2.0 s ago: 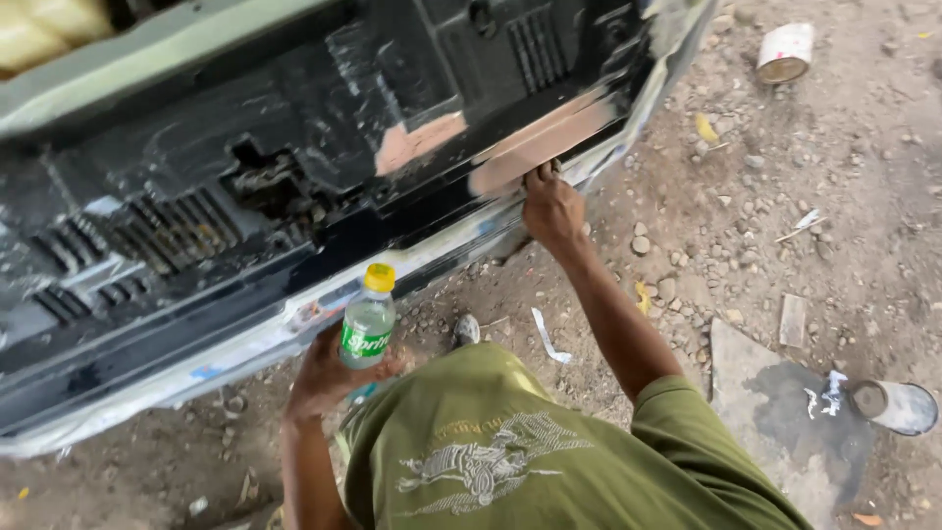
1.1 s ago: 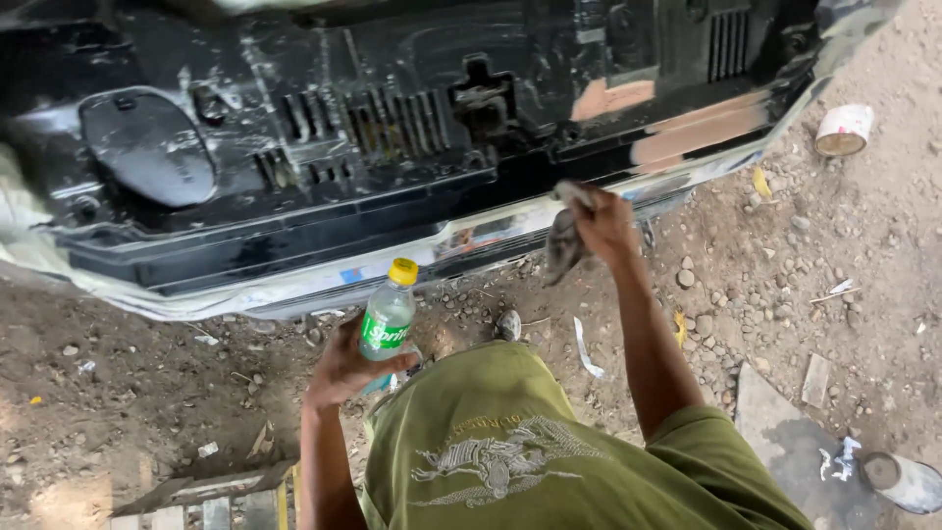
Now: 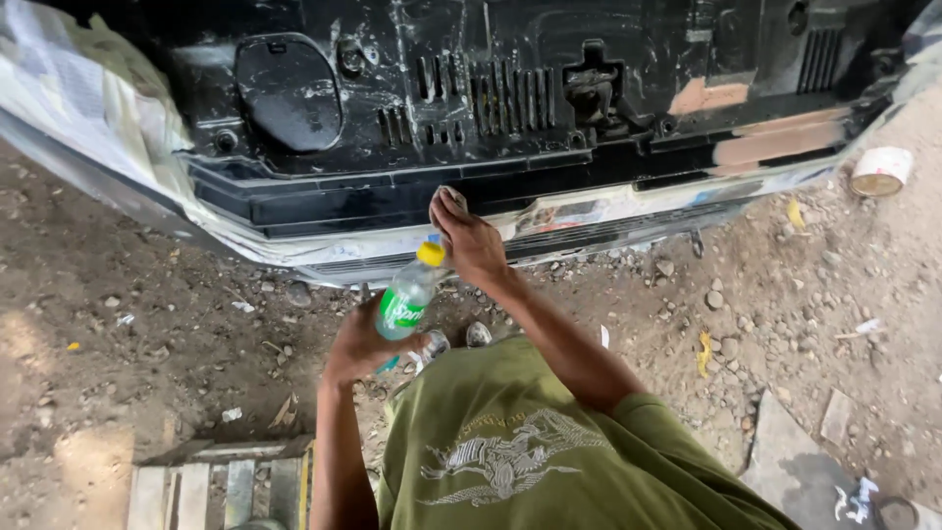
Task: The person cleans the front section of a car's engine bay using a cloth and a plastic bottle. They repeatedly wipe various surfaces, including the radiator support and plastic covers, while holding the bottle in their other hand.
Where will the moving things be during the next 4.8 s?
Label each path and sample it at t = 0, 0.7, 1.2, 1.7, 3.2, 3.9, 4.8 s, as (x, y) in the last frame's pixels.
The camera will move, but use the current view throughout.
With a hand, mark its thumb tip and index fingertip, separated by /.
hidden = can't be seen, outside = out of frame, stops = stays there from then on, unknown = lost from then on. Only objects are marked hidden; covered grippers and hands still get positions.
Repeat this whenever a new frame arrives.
Sprite plastic bottle with yellow cap: (405, 303) (440, 271) (418, 275) (354, 298) (256, 326) (219, 336) (217, 339)
gray cleaning cloth: (449, 206) (521, 281) (504, 286) (472, 218) (409, 239) (390, 209) (301, 246)
left hand: (426, 344)/(407, 300) (420, 302)/(412, 268) (399, 312)/(395, 263) (363, 340)/(353, 279) (276, 363)/(270, 318) (243, 369)/(236, 331) (237, 372)/(229, 336)
right hand: (458, 224)/(446, 194) (523, 244)/(503, 251) (508, 247)/(487, 252) (483, 215)/(480, 190) (409, 242)/(406, 199) (389, 225)/(388, 191) (324, 238)/(302, 196)

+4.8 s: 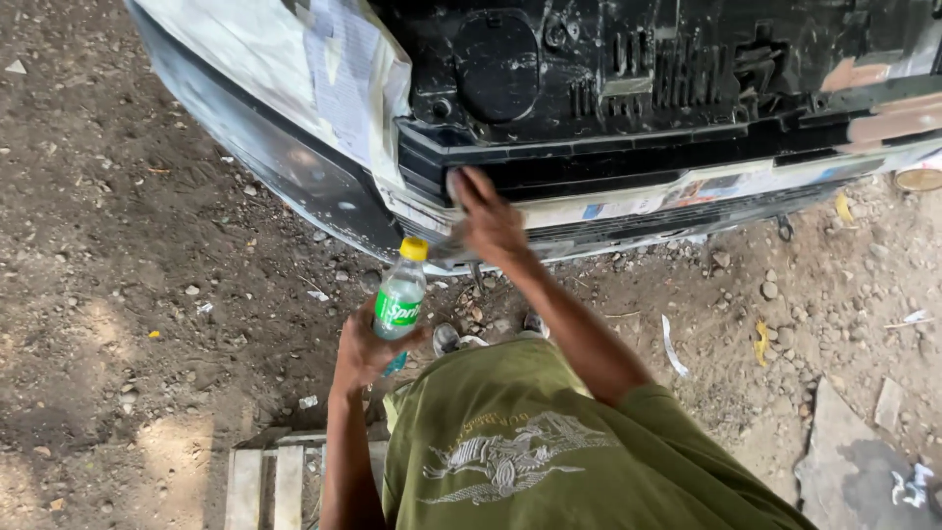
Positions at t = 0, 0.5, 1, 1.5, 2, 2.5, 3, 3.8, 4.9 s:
Sprite plastic bottle with yellow cap: (399, 302) (402, 300) (405, 308) (425, 303) (430, 303) (431, 301) (424, 304) (407, 306) (370, 321)
gray cleaning cloth: (458, 213) (472, 207) (664, 206) (642, 202) (600, 215) (537, 221) (566, 214) (486, 216) (444, 199)
left hand: (427, 332)/(403, 300) (429, 333)/(408, 306) (433, 339)/(412, 313) (451, 337)/(430, 308) (455, 333)/(431, 310) (455, 337)/(435, 301) (451, 337)/(428, 297) (435, 339)/(413, 306) (404, 345)/(380, 313)
right hand: (477, 207)/(469, 163) (487, 213)/(485, 172) (683, 190)/(685, 182) (638, 213)/(641, 165) (618, 209)/(627, 164) (565, 212)/(574, 172) (554, 227)/(564, 177) (485, 236)/(491, 189) (446, 201)/(421, 153)

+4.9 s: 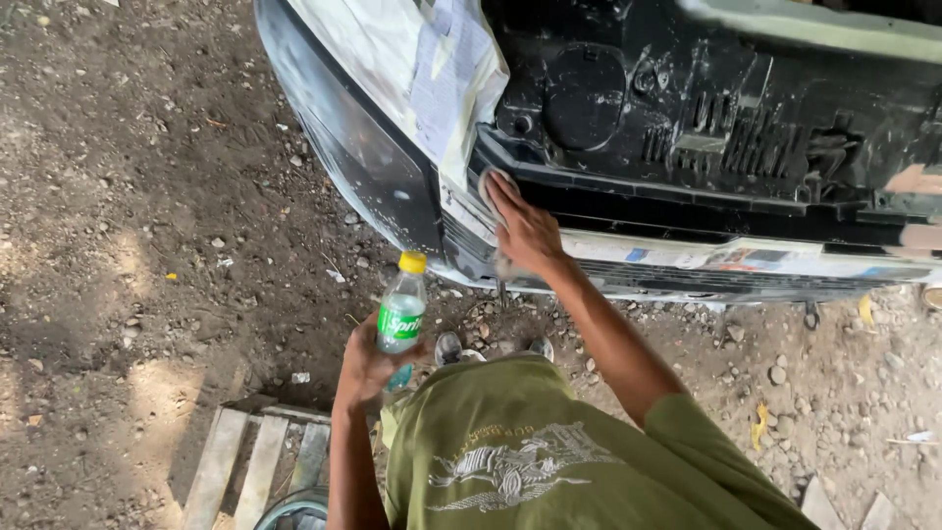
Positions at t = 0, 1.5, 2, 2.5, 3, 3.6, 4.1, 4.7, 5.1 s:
Sprite plastic bottle with yellow cap: (400, 317) (404, 309) (396, 306) (407, 302) (415, 305) (462, 302) (557, 287) (652, 281) (607, 286)
gray cleaning cloth: (495, 213) (485, 227) (488, 189) (481, 199) (545, 225) (693, 240) (688, 244) (745, 248) (733, 224)
left hand: (430, 347)/(410, 310) (433, 340)/(410, 294) (426, 339)/(402, 300) (435, 338)/(415, 306) (444, 342)/(423, 298) (483, 340)/(467, 307) (576, 329)/(563, 294) (674, 321)/(646, 287) (638, 323)/(602, 283)
right hand: (495, 216)/(483, 165) (484, 222)/(478, 158) (497, 200)/(491, 154) (499, 206)/(483, 152) (541, 216)/(536, 181) (687, 221)/(693, 201) (692, 225)/(695, 212) (752, 224)/(762, 211) (750, 195)/(764, 183)

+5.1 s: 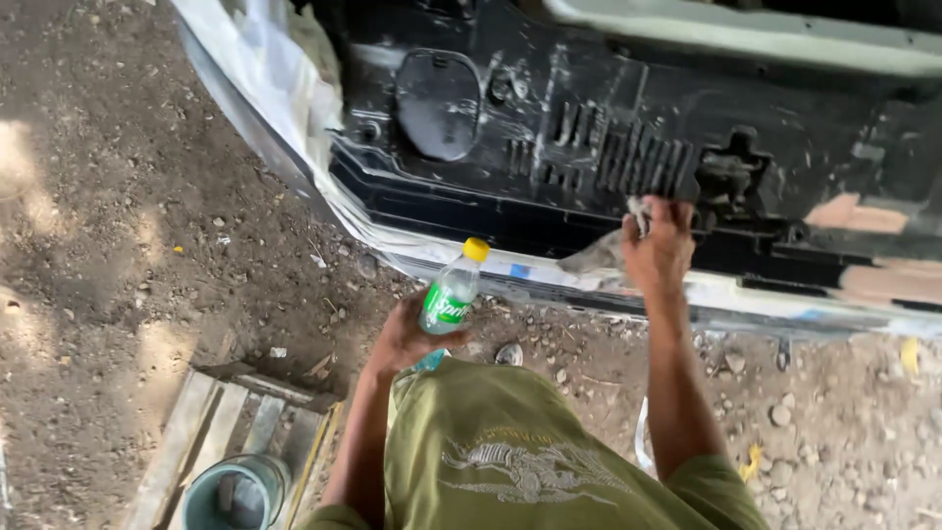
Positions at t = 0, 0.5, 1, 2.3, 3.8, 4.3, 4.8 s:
Sprite plastic bottle with yellow cap: (449, 300) (348, 300) (262, 283) (259, 263) (314, 259) (330, 259) (307, 263)
gray cleaning cloth: (611, 246) (436, 235) (350, 194) (338, 162) (420, 210) (464, 200) (423, 153)
left hand: (467, 341)/(454, 297) (364, 332)/(358, 294) (277, 315)/(275, 283) (268, 300)/(274, 264) (317, 299)/(324, 261) (338, 295)/(339, 257) (326, 299)/(320, 262)
right hand: (628, 216)/(644, 204) (429, 212)/(429, 190) (340, 177)/(348, 161) (340, 170)/(327, 156) (427, 191)/(433, 173) (462, 172)/(471, 160) (429, 151)/(438, 125)

